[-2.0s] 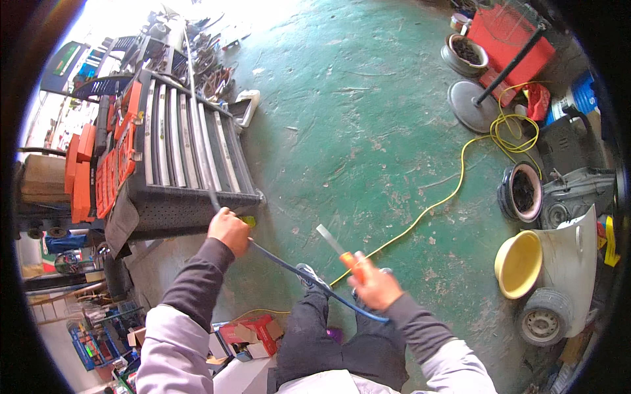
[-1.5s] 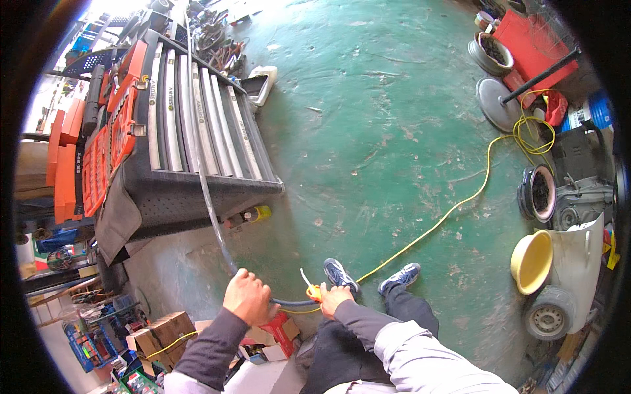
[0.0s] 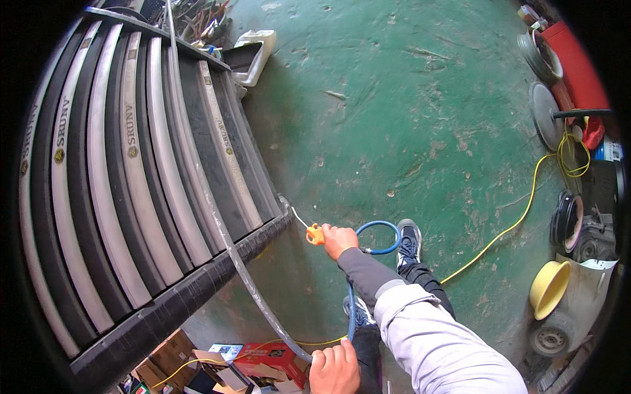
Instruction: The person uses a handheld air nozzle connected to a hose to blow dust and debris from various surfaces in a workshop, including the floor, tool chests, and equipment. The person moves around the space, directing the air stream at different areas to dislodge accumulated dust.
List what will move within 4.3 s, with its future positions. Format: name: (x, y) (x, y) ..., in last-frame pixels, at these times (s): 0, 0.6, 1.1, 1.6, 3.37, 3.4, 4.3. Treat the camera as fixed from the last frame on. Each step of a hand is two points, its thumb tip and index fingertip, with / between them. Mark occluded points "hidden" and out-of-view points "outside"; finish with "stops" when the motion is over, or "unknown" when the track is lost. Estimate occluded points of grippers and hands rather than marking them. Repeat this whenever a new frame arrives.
orange air blow gun: (314, 234) (282, 222) (283, 237) (260, 262) (356, 300) (361, 294) (524, 203)
long blue-grey air hose: (352, 310) (341, 302) (327, 319) (328, 335) outside outside (555, 337)
left hand: (350, 360)/(342, 341) (346, 358)/(339, 341) (339, 377)/(331, 362) outside/(321, 393) outside outside (539, 367)/(533, 366)
right hand: (328, 237)/(329, 232) (301, 224)/(300, 217) (298, 251)/(293, 237) (282, 284)/(258, 253) (370, 306)/(377, 301) (375, 299)/(381, 294) (523, 211)/(516, 215)

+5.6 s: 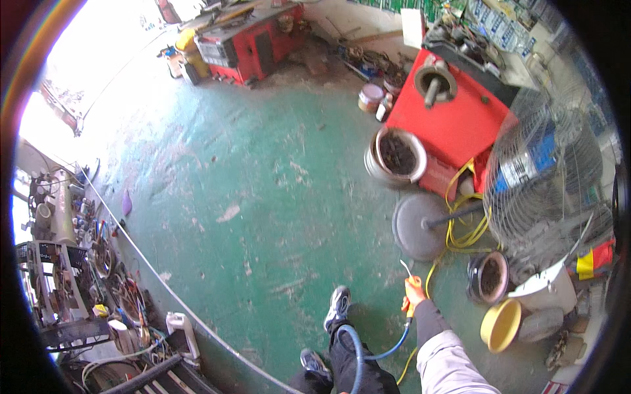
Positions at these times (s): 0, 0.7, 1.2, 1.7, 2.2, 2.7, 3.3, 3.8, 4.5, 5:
orange air blow gun: (413, 286) (394, 164) (400, 94) (401, 67) (407, 52) (411, 65) (402, 55) (379, 11) (298, 1) (253, 2)
long blue-grey air hose: (357, 345) (307, 195) (307, 118) (337, 75) (336, 60) (342, 51) (346, 62) (338, 39) (308, 67) (280, 74)
left hand: outside (230, 251)/(242, 267) (187, 154)/(198, 150) (243, 65)/(246, 68) (254, 52)/(251, 62) (267, 34)/(263, 41) (271, 39)/(268, 44) (284, 25)/(280, 32) (277, 73)/(280, 90) (253, 118)/(261, 129)
right hand: (407, 281)/(409, 283) (390, 164)/(388, 168) (396, 91)/(394, 95) (394, 65)/(395, 69) (405, 51)/(404, 57) (410, 62)/(410, 69) (397, 54)/(397, 60) (372, 11)/(372, 13) (295, 1)/(295, 4) (253, 1)/(254, 3)

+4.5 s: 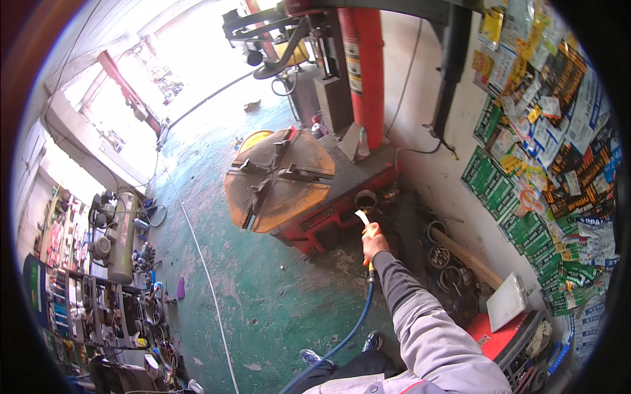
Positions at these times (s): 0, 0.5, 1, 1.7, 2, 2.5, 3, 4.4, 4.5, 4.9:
orange air blow gun: (371, 231) (297, 231) (282, 226) (270, 224) (299, 318) (258, 347) (266, 367) (209, 378) (190, 385) outside
long blue-grey air hose: (335, 350) (306, 343) (261, 346) (227, 324) (220, 335) (202, 377) outside outside outside outside
left hand: outside outside outside (181, 381)/(183, 381) (176, 386)/(180, 386) outside outside outside outside outside
right hand: (363, 237)/(364, 237) (296, 231)/(299, 229) (274, 231)/(283, 234) (263, 226)/(268, 225) (306, 306)/(303, 309) (258, 340)/(258, 338) (266, 363)/(267, 361) (208, 382)/(210, 377) (192, 391)/(192, 386) outside

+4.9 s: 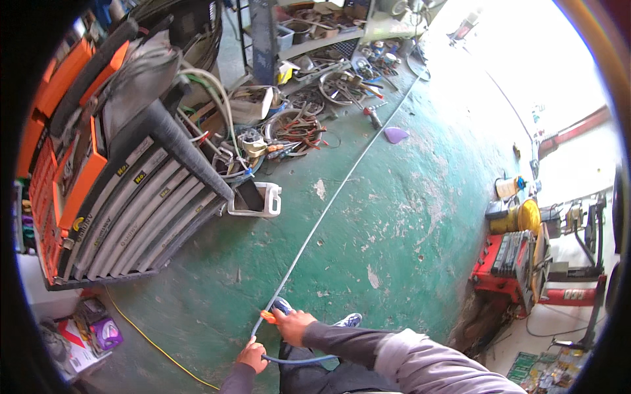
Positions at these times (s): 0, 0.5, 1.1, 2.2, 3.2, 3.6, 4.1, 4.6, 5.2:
orange air blow gun: (269, 316) (266, 221) (359, 128) (289, 132) (290, 132) (276, 119) (299, 94) (300, 93) (307, 98)
long blue-grey air hose: (296, 361) (285, 319) (334, 231) (310, 229) (290, 224) (286, 217) (293, 189) (308, 171) (312, 163)
left hand: (267, 360)/(262, 356) (264, 334)/(255, 333) (280, 256)/(268, 266) (273, 262)/(274, 275) (258, 240)/(254, 255) (253, 242)/(249, 256) (250, 219)/(245, 234) (272, 195)/(266, 209) (276, 188)/(268, 199)
right hand: (281, 326)/(279, 315) (273, 228)/(278, 218) (362, 134)/(366, 132) (297, 141)/(292, 137) (293, 137)/(290, 137) (281, 125)/(277, 121) (300, 98)/(299, 97) (302, 99)/(303, 99) (311, 98)/(312, 99)

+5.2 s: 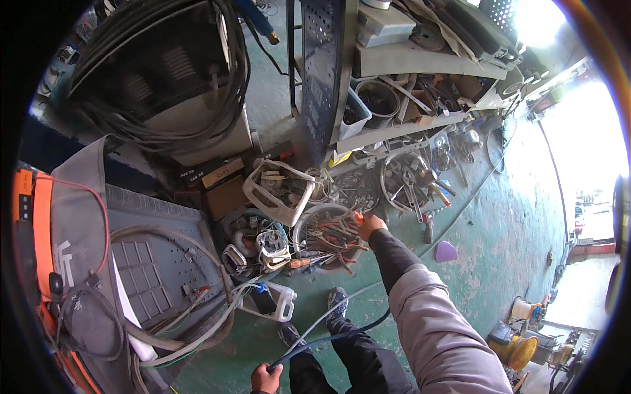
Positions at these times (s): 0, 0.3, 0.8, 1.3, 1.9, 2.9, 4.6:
orange air blow gun: (359, 219) (347, 239) (275, 262) (298, 299) (265, 338) (197, 379) (231, 387)
long blue-grey air hose: (330, 338) (324, 361) (289, 388) outside outside (233, 392) (281, 389)
left hand: (283, 367)/(272, 370) (270, 374)/(262, 376) (246, 388)/(241, 387) (245, 389)/(240, 387) (232, 393)/(237, 379) outside outside
right hand: (363, 224)/(365, 220) (346, 248)/(349, 240) (271, 280)/(280, 267) (294, 312)/(299, 301) (251, 346)/(272, 337) outside (308, 363)/(309, 364)

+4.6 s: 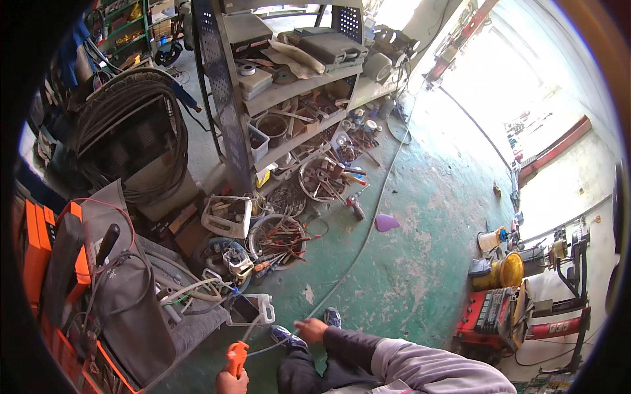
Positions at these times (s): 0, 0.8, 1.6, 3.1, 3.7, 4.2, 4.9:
orange air blow gun: (237, 358) (226, 355) (243, 332) (327, 243) (352, 164) (375, 153) (376, 143)
long blue-grey air hose: (276, 345) (269, 348) (291, 323) (313, 331) (350, 249) (378, 218) (378, 212)
left hand: (238, 370)/(238, 373) (247, 375)/(247, 376) (254, 348)/(245, 348) (264, 365)/(256, 368) (313, 292)/(305, 296) (353, 244)/(345, 252) (357, 242)/(349, 248)
right hand: (293, 327)/(297, 332) (287, 264)/(289, 273) (256, 346)/(261, 348) (323, 250)/(330, 254) (352, 169)/(354, 175) (374, 156)/(376, 160) (376, 146)/(378, 151)

